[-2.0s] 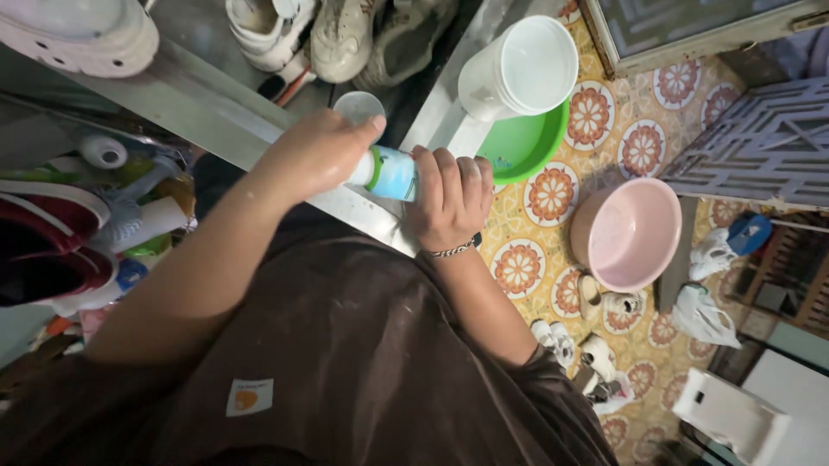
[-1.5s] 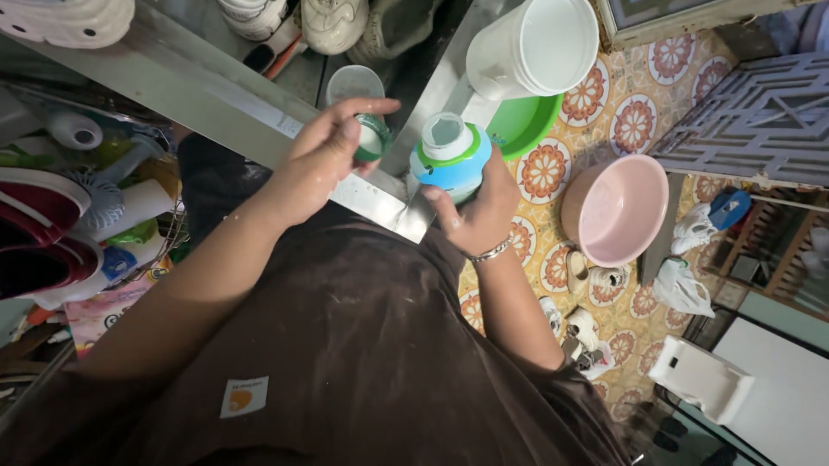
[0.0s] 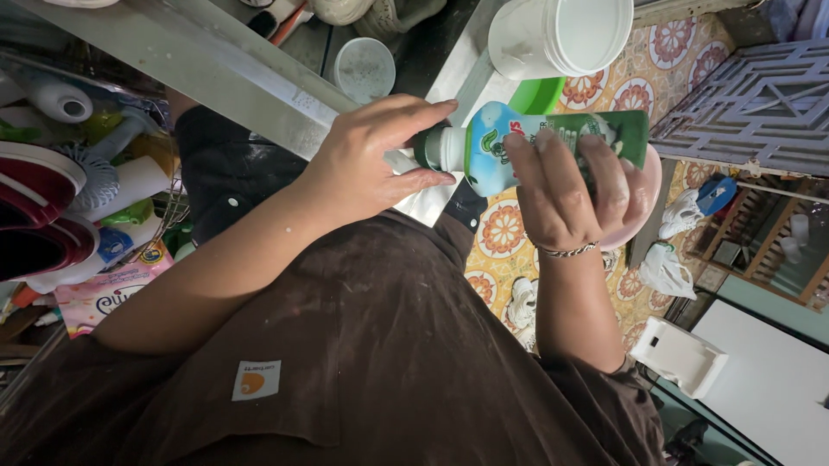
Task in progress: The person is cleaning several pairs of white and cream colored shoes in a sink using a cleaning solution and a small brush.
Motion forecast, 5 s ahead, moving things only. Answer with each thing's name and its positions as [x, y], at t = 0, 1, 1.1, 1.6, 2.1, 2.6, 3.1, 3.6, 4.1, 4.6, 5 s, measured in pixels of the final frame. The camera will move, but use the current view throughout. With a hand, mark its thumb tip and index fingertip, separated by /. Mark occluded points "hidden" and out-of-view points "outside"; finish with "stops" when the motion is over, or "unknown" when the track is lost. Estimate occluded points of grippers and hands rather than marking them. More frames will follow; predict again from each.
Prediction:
blue and green cleaner bottle: [538, 148] [528, 149] [518, 151] [490, 165] [486, 167] [462, 134] [423, 138] [433, 132] [404, 146] [419, 114] [367, 60]
dark green bottle cap: [429, 146] [447, 137] [446, 128] [445, 118] [445, 106] [444, 94] [420, 119] [430, 117] [407, 121] [422, 94] [347, 36]
left hand: [448, 184]/[453, 105] [456, 174]/[465, 92] [454, 158]/[458, 84] [353, 63]/[366, 47] [390, 66]/[390, 55] [443, 132]/[478, 65] [414, 136]/[443, 93] [399, 141]/[458, 122] [445, 147]/[472, 96] [441, 170]/[441, 51] [390, 88]/outside
right hand: [525, 146]/[509, 135] [513, 137]/[547, 128] [497, 148]/[542, 127] [451, 173]/[502, 148] [448, 175]/[500, 152] [420, 152]/[474, 111] [395, 150]/[430, 101] [398, 161]/[408, 120] [385, 173]/[384, 120] [377, 147]/[387, 81] [358, 133]/[407, 61]

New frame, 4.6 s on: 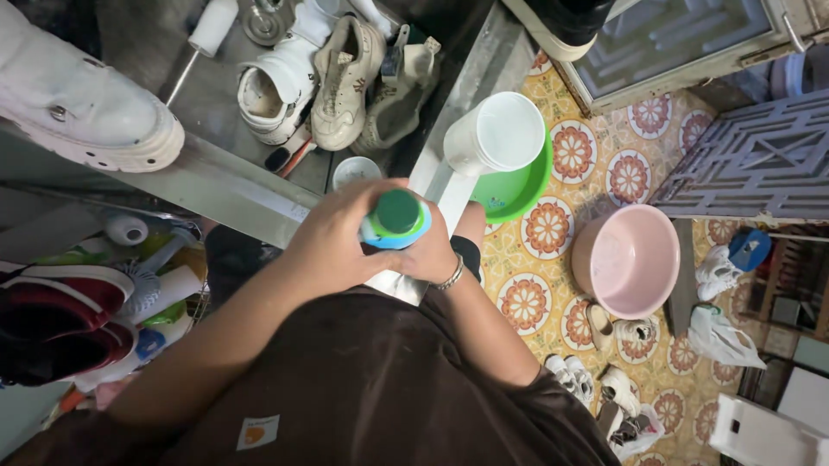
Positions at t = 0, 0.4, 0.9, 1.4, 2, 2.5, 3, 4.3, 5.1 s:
blue and green cleaner bottle: [395, 224] [353, 194] hidden hidden hidden hidden hidden hidden hidden
dark green bottle cap: [396, 210] [338, 181] hidden hidden hidden hidden hidden hidden hidden
white plastic tub: [496, 135] [496, 135] [483, 149] [447, 106] [415, 101] [427, 163] [434, 235] [385, 223] [387, 220]
left hand: [412, 264]/[398, 185] [371, 209]/[339, 151] [184, 23]/outside [339, 74]/[305, 29] [402, 126]/[395, 109] [404, 201]/[406, 196] [328, 172]/[322, 169] [348, 140]/[369, 145] [404, 184]/[399, 197]
right hand: [371, 249]/[374, 202] [356, 240]/[388, 186] [449, 188]/[515, 173] [451, 172]/[527, 142] [435, 167]/[470, 126] [398, 211]/[446, 144] [438, 257]/[470, 200] [422, 238]/[425, 176] [443, 223]/[410, 174]

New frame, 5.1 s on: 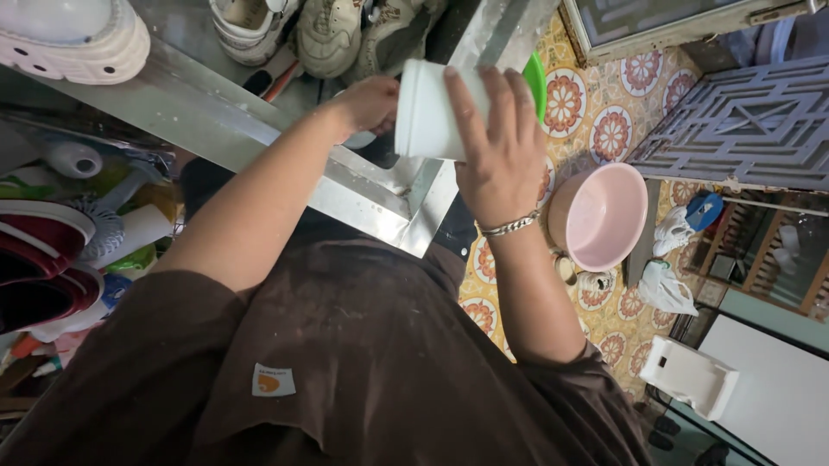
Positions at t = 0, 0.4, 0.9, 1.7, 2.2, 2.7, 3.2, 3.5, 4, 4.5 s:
white plastic tub: [447, 113] [454, 104] [485, 120] [466, 117] [464, 110] [466, 111] [463, 107] [469, 99] [483, 90] outside
left hand: [414, 99]/[406, 114] [412, 79]/[404, 107] [357, 39]/[376, 45] [185, 109]/[180, 100] [188, 105]/[183, 96] [178, 122]/[173, 108] [170, 107]/[164, 89] [170, 70]/[162, 54] [171, 100]/[163, 85] [190, 164]/[176, 162]
right hand: [477, 136]/[456, 68] [472, 132]/[474, 73] [437, 153]/[489, 124] [415, 142]/[458, 115] [411, 136]/[468, 105] [415, 137]/[458, 112] [412, 132]/[446, 112] [418, 125]/[448, 105] [435, 119]/[496, 89] outside

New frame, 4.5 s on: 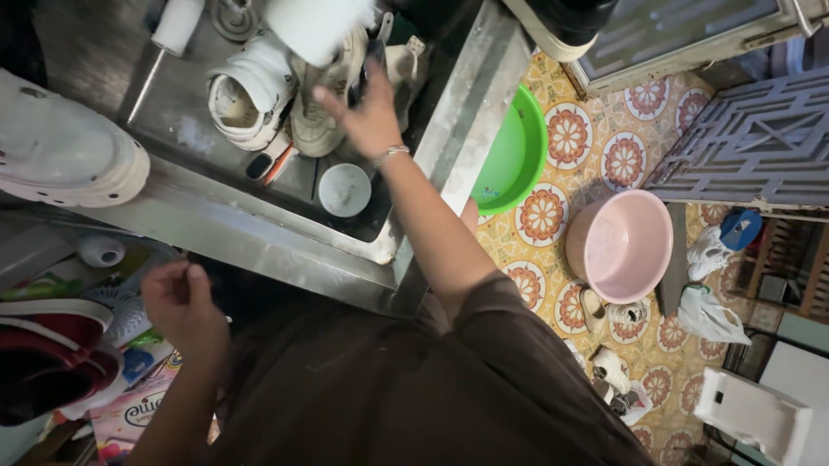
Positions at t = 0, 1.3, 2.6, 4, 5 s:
cream sneaker: [321, 104] [295, 177] [247, 158] [229, 129] [372, 72]
cream sneaker: [405, 75] [405, 75] [405, 75] [405, 75] [363, 118]
white scrub brush with blue bristles: hidden hidden [390, 43] [341, 196] hidden
left hand: [194, 270]/[183, 269] [255, 234]/[291, 198] [235, 243]/[218, 165] [272, 178]/[229, 130] [347, 157]/[321, 132]
right hand: [327, 102]/[376, 64] [344, 240]/[344, 211] [380, 52]/[390, 63] [333, 204]/[334, 190] [337, 222]/[335, 215]

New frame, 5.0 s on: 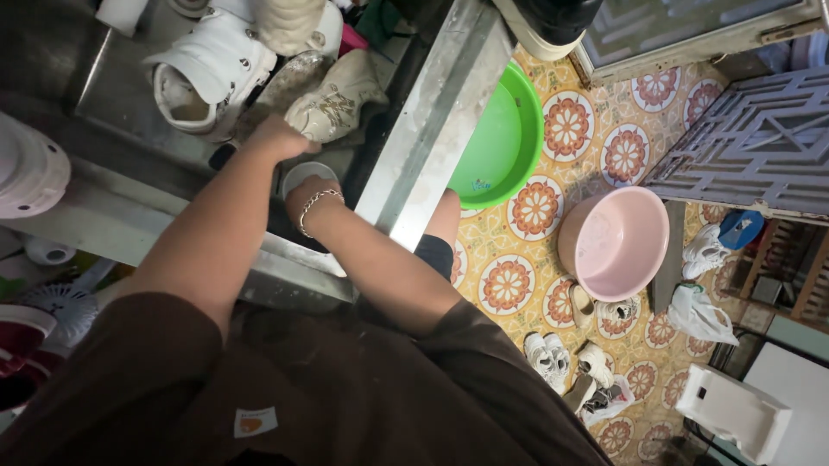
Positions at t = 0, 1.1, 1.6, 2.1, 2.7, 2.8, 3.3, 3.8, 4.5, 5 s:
cream sneaker: [337, 100] [225, 184] [240, 214] [262, 230] [267, 216] [282, 234] [298, 239] [291, 240] [249, 212] [199, 189]
white scrub brush with blue bristles: hidden hidden [359, 177] [314, 205] [341, 218] [335, 221] [311, 230] [288, 217] [362, 156] hidden
left hand: [317, 143]/[289, 114] [173, 266]/[187, 200] [184, 295]/[153, 261] [233, 312]/[194, 252] [254, 309]/[240, 263] [269, 318]/[266, 268] [288, 321]/[265, 288] [291, 315]/[258, 293] [269, 285]/[213, 281] [229, 242]/[169, 232]
right hand: [303, 213]/[303, 205] [309, 197]/[306, 186] [385, 215]/[378, 192] [334, 251]/[325, 207] [348, 245]/[352, 209] [345, 248]/[346, 212] [341, 252]/[334, 242] [319, 256]/[309, 231] [374, 199]/[368, 153] [324, 197]/[323, 188]

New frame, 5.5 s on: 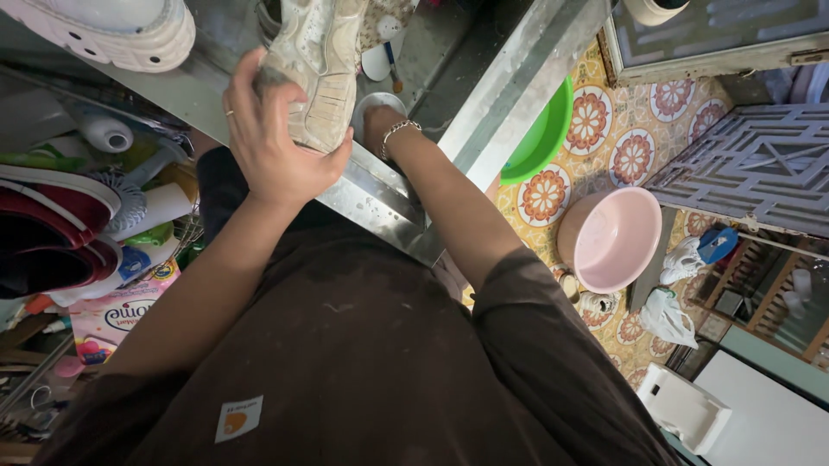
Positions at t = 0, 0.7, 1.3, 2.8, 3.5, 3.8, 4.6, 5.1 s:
left hand: [339, 128]/[298, 101] [342, 130]/[303, 97] [342, 126]/[305, 94] [344, 127]/[296, 87] stops
right hand: [367, 137]/[371, 124] [370, 124]/[374, 114] [367, 130]/[370, 122] [380, 110]/[378, 108] [374, 115]/[377, 109] stops

